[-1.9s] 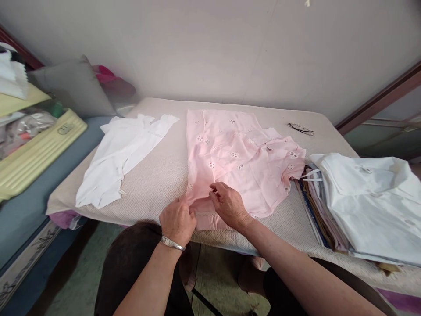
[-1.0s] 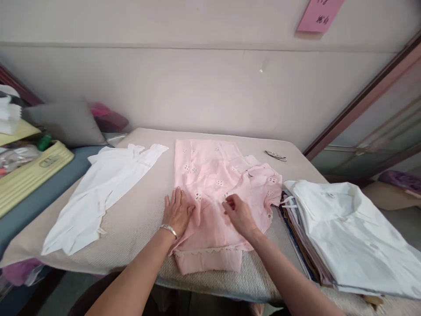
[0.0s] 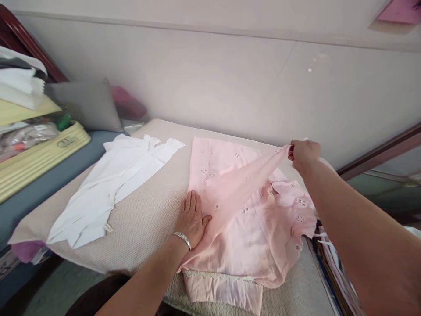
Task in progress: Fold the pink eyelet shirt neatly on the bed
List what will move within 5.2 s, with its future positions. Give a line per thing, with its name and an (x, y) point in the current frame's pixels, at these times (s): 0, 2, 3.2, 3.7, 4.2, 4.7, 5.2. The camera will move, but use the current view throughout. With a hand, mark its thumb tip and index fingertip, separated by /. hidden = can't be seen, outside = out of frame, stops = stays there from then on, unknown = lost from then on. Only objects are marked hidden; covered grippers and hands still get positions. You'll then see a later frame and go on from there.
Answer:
pink eyelet shirt: (237, 215) (230, 169) (240, 213) stops
left hand: (206, 214)/(199, 196) (192, 245)/(200, 234) (187, 201)/(184, 205) (187, 205)/(187, 207) (187, 197)/(186, 200) (188, 194)/(188, 192) (209, 196)/(208, 184)
right hand: (293, 142)/(289, 145) (196, 148)/(197, 146) (195, 303)/(179, 277) (181, 313)/(176, 273) (186, 311)/(173, 277) outside/(172, 279) (180, 315)/(172, 278)

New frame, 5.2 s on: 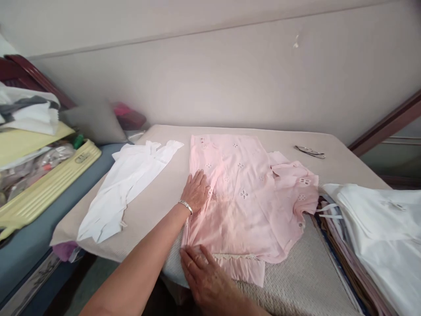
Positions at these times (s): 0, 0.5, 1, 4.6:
pink eyelet shirt: (238, 200) (236, 199) (231, 198) (220, 197)
left hand: (208, 187)/(207, 176) (211, 158)/(206, 156) (209, 157)/(202, 150) (217, 144)/(216, 146)

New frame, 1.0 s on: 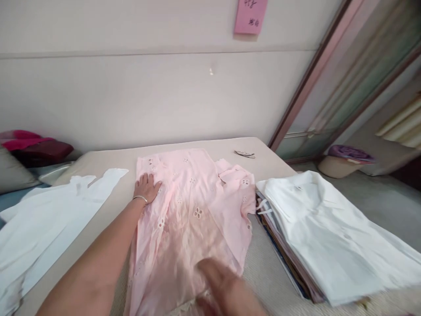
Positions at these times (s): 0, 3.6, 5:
pink eyelet shirt: (191, 219) (180, 222) (181, 215)
left hand: (159, 181)/(151, 175) (167, 165)/(166, 167) (181, 161)/(180, 159)

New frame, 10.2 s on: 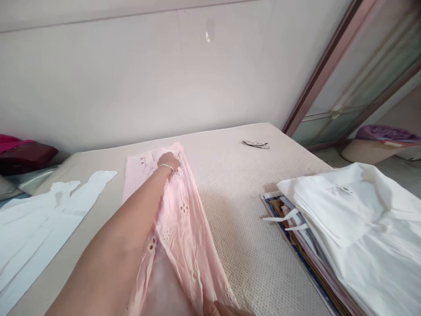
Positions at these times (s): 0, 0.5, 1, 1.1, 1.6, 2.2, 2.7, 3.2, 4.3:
pink eyelet shirt: (172, 230) (172, 233) (171, 246) (171, 243) (170, 242) (174, 236) (169, 247) (163, 253) (172, 214)

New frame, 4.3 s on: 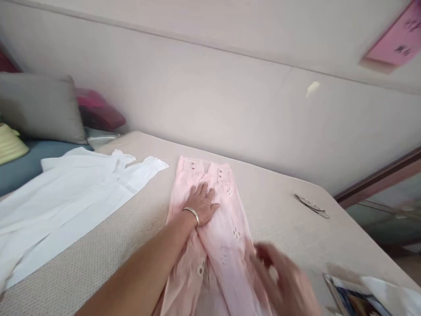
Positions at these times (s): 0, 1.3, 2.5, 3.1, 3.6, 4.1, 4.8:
pink eyelet shirt: (210, 237) (207, 228) (208, 236) stops
left hand: (219, 205)/(214, 191) (200, 179)/(204, 181) unknown
right hand: (254, 262)/(248, 254) (200, 165)/(209, 164) (240, 186)/(244, 192) (237, 189)/(241, 192) (237, 191)/(237, 185) (235, 189)/(235, 183) (232, 190)/(236, 183)

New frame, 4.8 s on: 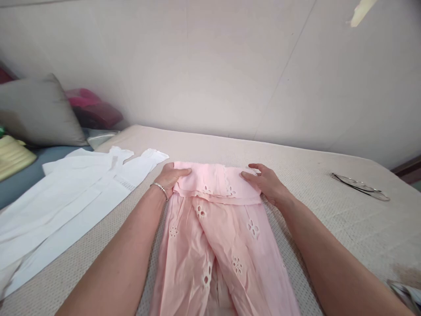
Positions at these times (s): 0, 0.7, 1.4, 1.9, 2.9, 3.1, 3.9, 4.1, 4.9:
pink eyelet shirt: (217, 233) (218, 234) (216, 238) (215, 289) outside outside outside outside outside
left hand: (194, 172)/(188, 168) (199, 167)/(199, 151) (203, 183)/(203, 169) (176, 226)/(179, 202) outside unknown
right hand: (242, 174)/(248, 166) (247, 171)/(251, 163) (220, 194)/(216, 177) (248, 227)/(238, 206) unknown

